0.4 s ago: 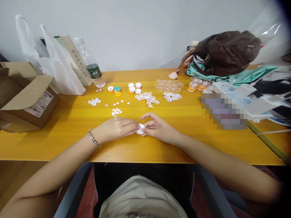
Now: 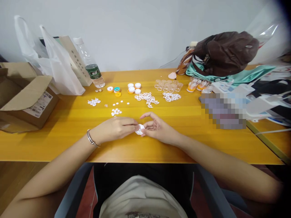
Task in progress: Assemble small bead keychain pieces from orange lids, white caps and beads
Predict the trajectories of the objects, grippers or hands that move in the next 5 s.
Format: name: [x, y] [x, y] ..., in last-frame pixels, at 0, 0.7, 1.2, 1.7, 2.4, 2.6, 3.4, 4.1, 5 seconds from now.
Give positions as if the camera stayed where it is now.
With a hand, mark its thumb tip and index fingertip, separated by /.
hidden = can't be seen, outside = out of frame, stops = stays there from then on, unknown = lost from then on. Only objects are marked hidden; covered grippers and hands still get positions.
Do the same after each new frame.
white round cap: [140, 130] [140, 120] [142, 115] [143, 116] [143, 121] [144, 121] hidden hidden hidden
orange round lid: [128, 126] [128, 126] [128, 126] [131, 116] [139, 120] [140, 121] [137, 123] [137, 127] [137, 127]
left hand: [133, 131]/[139, 130] [138, 117]/[137, 114] [127, 136]/[133, 123] [129, 120]/[133, 110] [140, 127]/[138, 120] [141, 127]/[139, 122] [141, 128]/[143, 120] [144, 128]/[144, 118] [149, 108]/[150, 110]
right hand: [142, 131]/[142, 120] [141, 123]/[139, 114] [143, 122]/[142, 110] [142, 123]/[142, 111] [141, 126]/[139, 116] [141, 126]/[140, 116] [141, 124]/[141, 118] [171, 101]/[171, 99] [170, 101]/[169, 101]

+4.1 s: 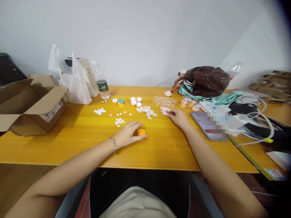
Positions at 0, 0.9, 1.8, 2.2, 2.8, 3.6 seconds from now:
white patterned bead piece: hidden [165, 113] [143, 121] [140, 124] [142, 124] [139, 127]
white patterned bead piece: hidden hidden [140, 118] [139, 122] [141, 121] [139, 126]
left hand: [145, 137]/[145, 128] [149, 120]/[150, 121] [138, 116]/[141, 114] [139, 119]/[141, 118] [141, 119]/[144, 117] [137, 127]/[144, 126]
right hand: [167, 115]/[167, 113] [166, 114]/[165, 115] [144, 124]/[144, 121] [141, 127]/[140, 124] [143, 125]/[142, 122] [142, 127]/[140, 129]

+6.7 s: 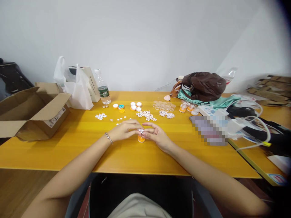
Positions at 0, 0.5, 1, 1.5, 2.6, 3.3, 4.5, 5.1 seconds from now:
white patterned bead piece: [141, 131] [141, 131] [141, 131] [142, 131] [142, 130] [143, 131] [147, 125] [145, 125]
white patterned bead piece: [140, 130] [140, 130] [140, 130] [140, 131] [141, 128] [142, 129] hidden [131, 113]
white patterned bead piece: hidden hidden hidden hidden hidden hidden [141, 114] [137, 123]
left hand: [139, 132]/[144, 130] [140, 132]/[143, 129] [139, 132]/[143, 130] [140, 133]/[143, 130] [142, 128]/[142, 127] [141, 129]/[145, 127] [140, 115]/[140, 116] [138, 123]/[140, 118]
right hand: [145, 134]/[144, 124] [144, 134]/[145, 126] [144, 134]/[145, 126] [144, 134]/[146, 126] [143, 131]/[145, 129] [145, 130]/[145, 128] [148, 127]/[146, 126] [147, 127]/[146, 127]

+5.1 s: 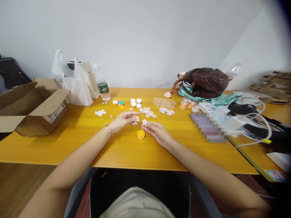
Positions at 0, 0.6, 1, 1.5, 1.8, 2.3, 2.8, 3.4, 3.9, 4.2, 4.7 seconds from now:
white patterned bead piece: [145, 122] [141, 126] [141, 128] [140, 128] [143, 122] [143, 123] [139, 121] [141, 130] stops
white patterned bead piece: [137, 119] [140, 124] [140, 125] [140, 126] [142, 121] [142, 122] [139, 120] [141, 129] stops
left hand: [137, 119]/[140, 115] [140, 124]/[143, 122] [139, 126]/[143, 125] [139, 127]/[144, 125] [142, 124]/[144, 120] [143, 122]/[144, 121] [140, 122]/[141, 120] [142, 131]/[143, 130] [142, 133]/[143, 133] [141, 133]/[142, 133] [141, 132]/[142, 131]
right hand: [147, 124]/[145, 124] [144, 127]/[142, 127] [143, 128]/[140, 128] [143, 128]/[141, 129] [145, 125]/[144, 125] [144, 125]/[144, 125] [141, 135]/[144, 123] [140, 139]/[141, 133] stops

